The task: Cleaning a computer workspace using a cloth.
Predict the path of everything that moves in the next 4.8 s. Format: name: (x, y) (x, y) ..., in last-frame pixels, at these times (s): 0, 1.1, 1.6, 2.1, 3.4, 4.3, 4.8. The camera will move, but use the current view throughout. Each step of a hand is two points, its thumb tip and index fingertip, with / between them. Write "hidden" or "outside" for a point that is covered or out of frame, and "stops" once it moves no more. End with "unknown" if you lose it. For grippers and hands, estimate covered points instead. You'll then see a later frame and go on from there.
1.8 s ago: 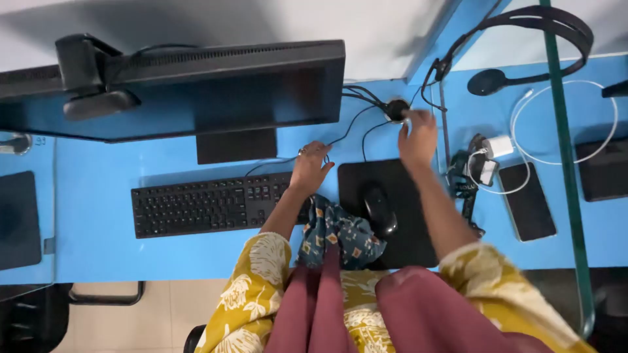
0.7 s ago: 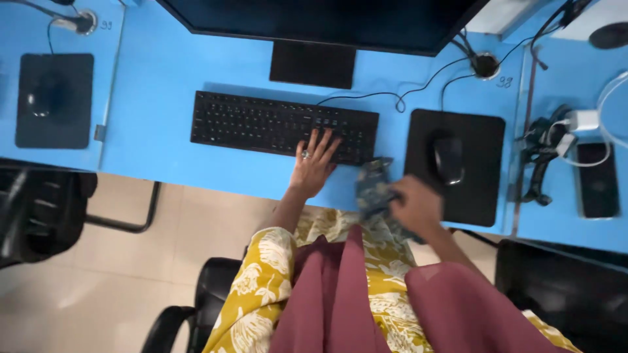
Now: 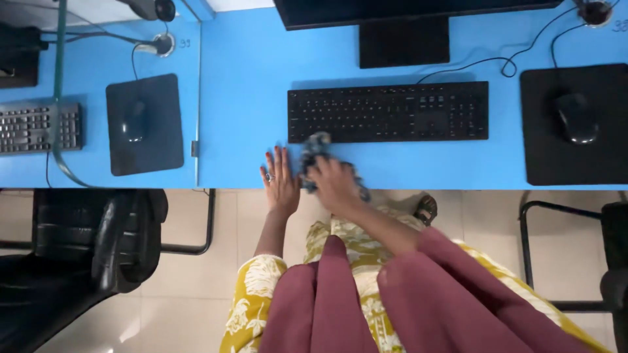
blue patterned cloth: (322, 162) (338, 166) (362, 170) (461, 175) (301, 132) (298, 116) (305, 124)
left hand: (300, 173)/(281, 149) (301, 176)/(278, 153) (294, 179)/(269, 155) (400, 185)/(400, 150) (280, 175)/(271, 139) (287, 170)/(281, 128) (282, 177)/(280, 134)
right hand: (317, 188)/(310, 169) (343, 192)/(341, 165) (353, 195)/(363, 166) (451, 207)/(457, 181) (300, 145)/(302, 127) (290, 135)/(286, 114) (293, 146)/(299, 122)

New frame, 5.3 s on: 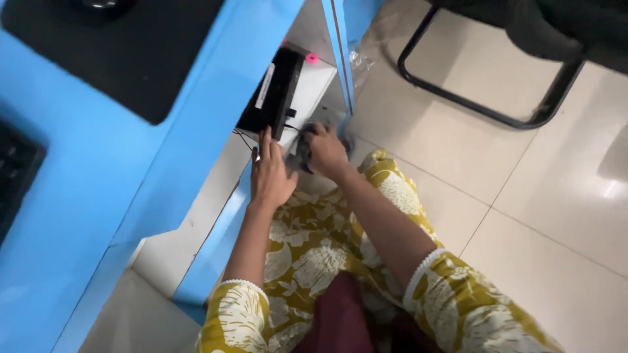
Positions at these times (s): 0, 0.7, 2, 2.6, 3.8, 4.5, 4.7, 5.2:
blue patterned cloth: (319, 143) (310, 150) (331, 329) outside outside outside outside outside
black office chair: hidden hidden outside outside (340, 295) (357, 296) (351, 301) (356, 330)
left hand: (296, 175)/(280, 153) (315, 193)/(293, 166) (343, 284)/(306, 258) outside/(290, 349) outside outside outside outside
right hand: (312, 157)/(301, 135) (324, 166)/(309, 153) (321, 322)/(329, 304) outside outside outside outside outside

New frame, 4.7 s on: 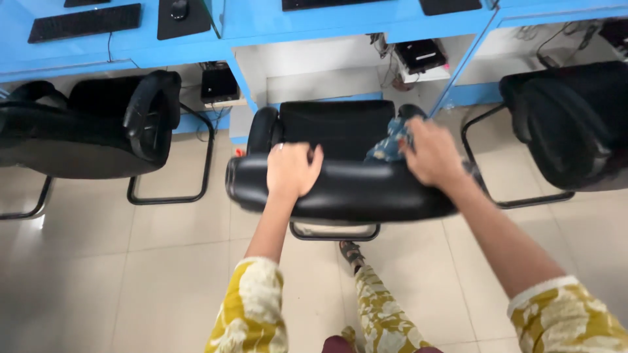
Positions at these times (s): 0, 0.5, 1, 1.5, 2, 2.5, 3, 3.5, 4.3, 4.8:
blue patterned cloth: (392, 143) (406, 115) (419, 127) (417, 127) (393, 95) (383, 124) (381, 127) (371, 157) (346, 203) (283, 173)
black office chair: (343, 167) (353, 160) (351, 158) (348, 154) (337, 132) (328, 140) (323, 140) (249, 166) outside outside
left hand: (320, 147)/(309, 162) (317, 116)/(310, 127) (323, 122)/(315, 134) (321, 122)/(313, 132) (306, 98)/(300, 109) (313, 134)/(304, 134) (316, 125)/(308, 130) (335, 172)/(335, 153) (347, 190)/(349, 176) (273, 136)/(294, 140)
right hand: (400, 142)/(410, 129) (413, 111)/(423, 97) (385, 138)/(394, 125) (382, 143)/(390, 127) (367, 115)/(377, 101) (352, 132)/(359, 118) (352, 139)/(365, 130) (346, 186)/(356, 172) (358, 197)/(369, 196) (286, 164)/(293, 156)

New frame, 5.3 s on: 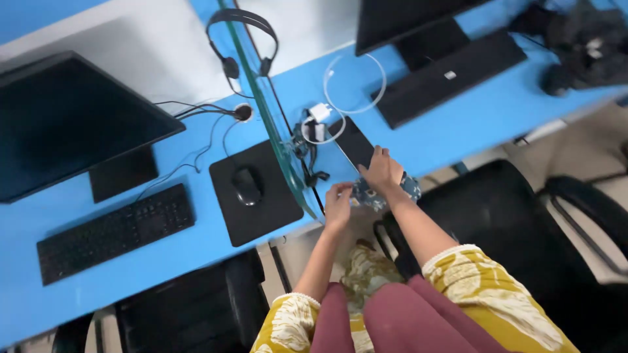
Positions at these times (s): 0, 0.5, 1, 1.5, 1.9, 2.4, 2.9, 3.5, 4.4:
blue patterned cloth: (385, 193) (371, 210) (398, 287) (338, 252) (356, 254) (425, 252) (379, 164) (362, 195) (362, 195)
white smartphone: (353, 143) (353, 158) (367, 237) (284, 242) (299, 216) (296, 205) (236, 248) stops
black strap mount with white lettering: (307, 147) (307, 147) (307, 147) (307, 147) (307, 147) (307, 147) (307, 147) (308, 165) (307, 176)
left hand: (349, 187)/(351, 184) (346, 177)/(336, 175) (360, 255)/(356, 252) (274, 252)/(274, 236) (297, 219)/(301, 198) (293, 213)/(295, 192) (356, 244)/(349, 251) (331, 184)/(305, 156) (290, 171)/(289, 154)
right hand: (358, 166)/(376, 151) (354, 186)/(370, 182) (375, 268)/(370, 262) (329, 225)/(325, 217) (345, 227)/(342, 223) (423, 225)/(420, 218) (359, 180)/(357, 148) (333, 160)/(328, 158) (323, 169)/(316, 158)

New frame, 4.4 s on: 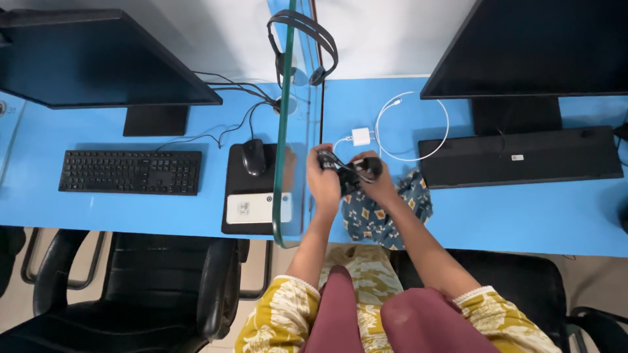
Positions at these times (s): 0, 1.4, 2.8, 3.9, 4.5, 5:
blue patterned cloth: (387, 212) (374, 174) (376, 177) (416, 199) (398, 147) (448, 150)
black strap mount with white lettering: (345, 172) (333, 164) (332, 148) (350, 169) (339, 123) (331, 155)
left hand: (327, 163)/(331, 147) (335, 155)/(335, 152) (339, 133)/(330, 132) (359, 164)/(346, 162) (351, 121)/(336, 102) (429, 117)/(434, 102)
right hand: (357, 172)/(354, 160) (340, 193)/(351, 177) (340, 205)/(341, 178) (402, 210)/(426, 198) (398, 150)/(407, 136) (454, 150)/(467, 141)

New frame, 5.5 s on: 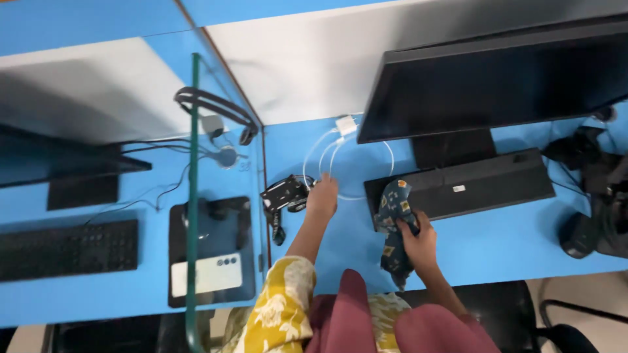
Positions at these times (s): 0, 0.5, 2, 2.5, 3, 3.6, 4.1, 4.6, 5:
blue patterned cloth: (396, 227) (381, 229) (334, 196) (364, 268) (400, 276) (402, 269) (429, 267) (390, 255) (392, 255)
white charger with cable: (344, 127) (311, 199) (309, 244) stops
left hand: (329, 192)/(331, 186) (318, 233)/(308, 229) (332, 244)/(316, 209) (321, 252)/(321, 226) (344, 266)/(341, 238) (341, 260)/(342, 234) stops
right hand: (401, 221)/(409, 212) (383, 221)/(391, 210) (328, 220)/(327, 189) (364, 297)/(364, 267) (375, 297)/(384, 270) (373, 281)/(388, 257) (397, 269)/(424, 253) (357, 282)/(373, 250) (355, 279)/(370, 245)

